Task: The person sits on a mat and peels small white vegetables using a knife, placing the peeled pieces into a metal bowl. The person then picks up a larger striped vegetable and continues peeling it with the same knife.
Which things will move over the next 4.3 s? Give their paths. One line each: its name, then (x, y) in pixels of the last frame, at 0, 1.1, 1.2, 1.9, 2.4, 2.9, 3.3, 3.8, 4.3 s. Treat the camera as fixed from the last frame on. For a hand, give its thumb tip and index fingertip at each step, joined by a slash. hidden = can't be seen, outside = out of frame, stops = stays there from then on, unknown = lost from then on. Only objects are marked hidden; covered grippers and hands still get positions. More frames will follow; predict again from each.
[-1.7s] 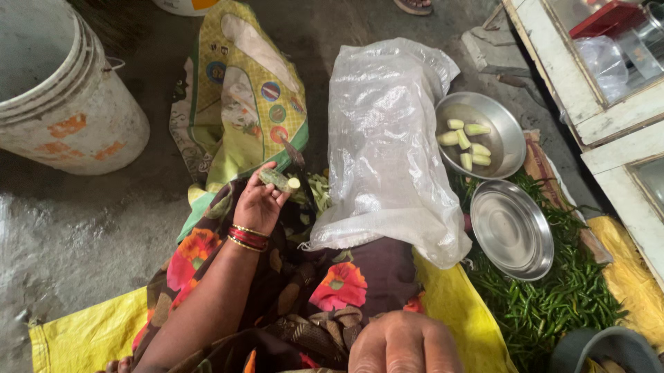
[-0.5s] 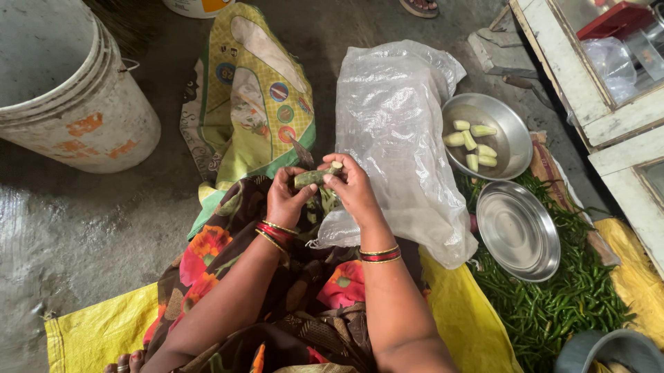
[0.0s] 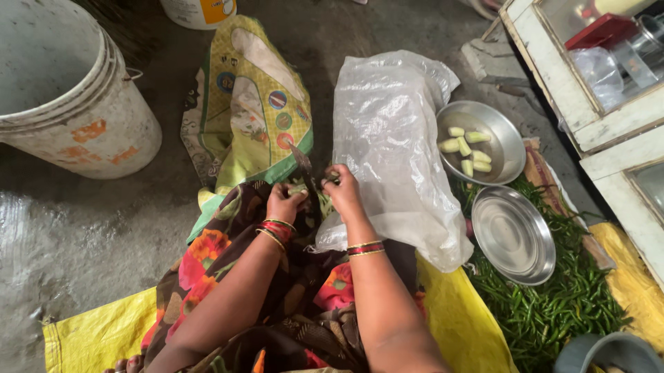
green striped gourd: (299, 192) (313, 186) (313, 184) (311, 184) stops
left hand: (304, 189)/(296, 184) (313, 189)/(310, 190) (314, 188)/(311, 188) (314, 186)/(311, 187) (314, 184)/(311, 186) (311, 187)/(308, 188) (309, 183)/(305, 192) (306, 176)/(307, 182) (301, 172)/(303, 180)
right hand: (323, 181)/(327, 171) (324, 188)/(326, 188) (323, 187)/(324, 183) (321, 183)/(319, 179) (322, 185)/(317, 179) (318, 187)/(313, 182) stops

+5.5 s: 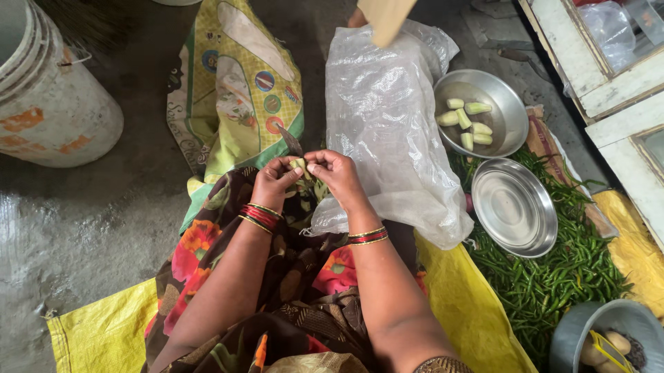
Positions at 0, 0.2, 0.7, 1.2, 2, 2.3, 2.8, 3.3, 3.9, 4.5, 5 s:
green striped gourd: (300, 166) (300, 166) (299, 169) (296, 162) (292, 163) (290, 154) (290, 166) (304, 171) stops
left hand: (299, 170)/(298, 163) (303, 168)/(300, 162) (303, 167)/(300, 168) (300, 159)/(296, 163) (293, 158)/(290, 165) (290, 151)/(286, 159) (277, 166)/(281, 158) (299, 171)/(300, 164) (298, 169)/(296, 167) (299, 167)/(296, 167) (305, 177)/(296, 166)

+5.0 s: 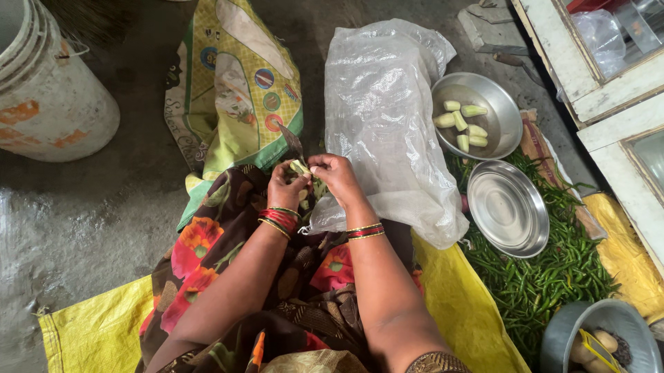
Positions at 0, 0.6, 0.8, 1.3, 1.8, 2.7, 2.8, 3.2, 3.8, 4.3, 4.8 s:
left hand: (306, 174)/(297, 163) (295, 165)/(295, 157) (288, 170)/(285, 156) (297, 170)/(298, 157) (306, 169)/(300, 163) (297, 161)/(293, 161) (296, 159)/(292, 159) (293, 158)/(291, 157) (288, 170)/(292, 155) (303, 171)/(300, 162) (306, 175)/(302, 169)

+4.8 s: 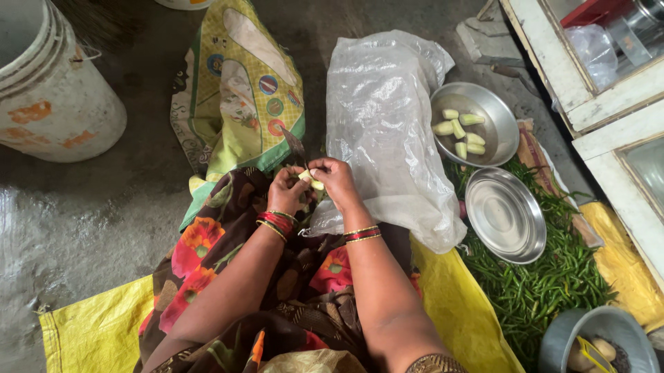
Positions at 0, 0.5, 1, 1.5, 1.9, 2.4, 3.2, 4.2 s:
green striped gourd: (310, 180) (307, 176) (302, 170) (299, 166) (290, 166) (309, 177) (310, 176) (300, 170)
left hand: (308, 178)/(303, 171) (308, 173)/(298, 168) (304, 167)/(293, 160) (301, 163)/(290, 157) (292, 165)/(285, 157) (305, 173)/(305, 161) (308, 171)/(300, 166) (299, 164)/(290, 161)

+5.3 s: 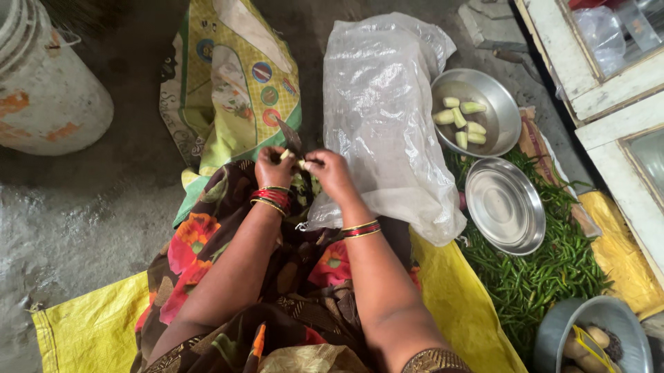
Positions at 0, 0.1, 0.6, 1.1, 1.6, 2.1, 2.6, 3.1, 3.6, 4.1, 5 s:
green striped gourd: (292, 159) (290, 162) (296, 169) (303, 171) (304, 173) (302, 171) (301, 169) (300, 168) (294, 162) (295, 159) (287, 162)
left hand: (292, 155)/(283, 153) (290, 156)/(282, 154) (291, 168)/(292, 152) (302, 166)/(299, 160) (302, 169)/(297, 165) (302, 171)/(302, 172) (303, 168)/(305, 167) (299, 166)/(297, 167) (297, 159)/(292, 161) (299, 156)/(294, 159) (289, 160)/(284, 162)

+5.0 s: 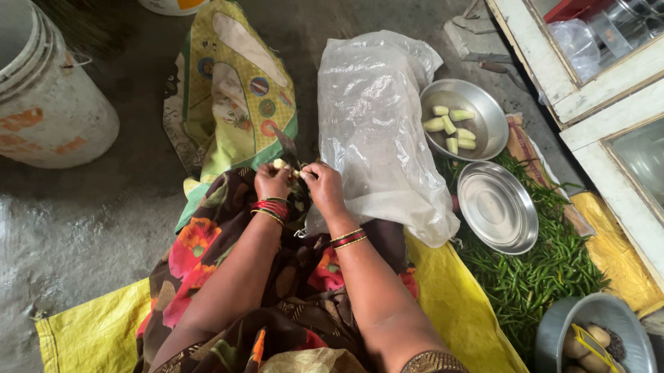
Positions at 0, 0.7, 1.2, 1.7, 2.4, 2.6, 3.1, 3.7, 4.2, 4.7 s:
green striped gourd: (284, 167) (290, 171) (298, 170) (297, 174) (294, 173) (295, 173) (292, 164) (288, 164) (288, 168) (279, 162)
left hand: (287, 165)/(281, 167) (286, 170)/(289, 159) (301, 172)/(297, 165) (301, 174)/(294, 171) (294, 166)/(290, 166) (295, 167)/(289, 167) (298, 165)/(292, 162) (296, 164)/(289, 163) (295, 167)/(287, 166) (283, 166)/(269, 150)

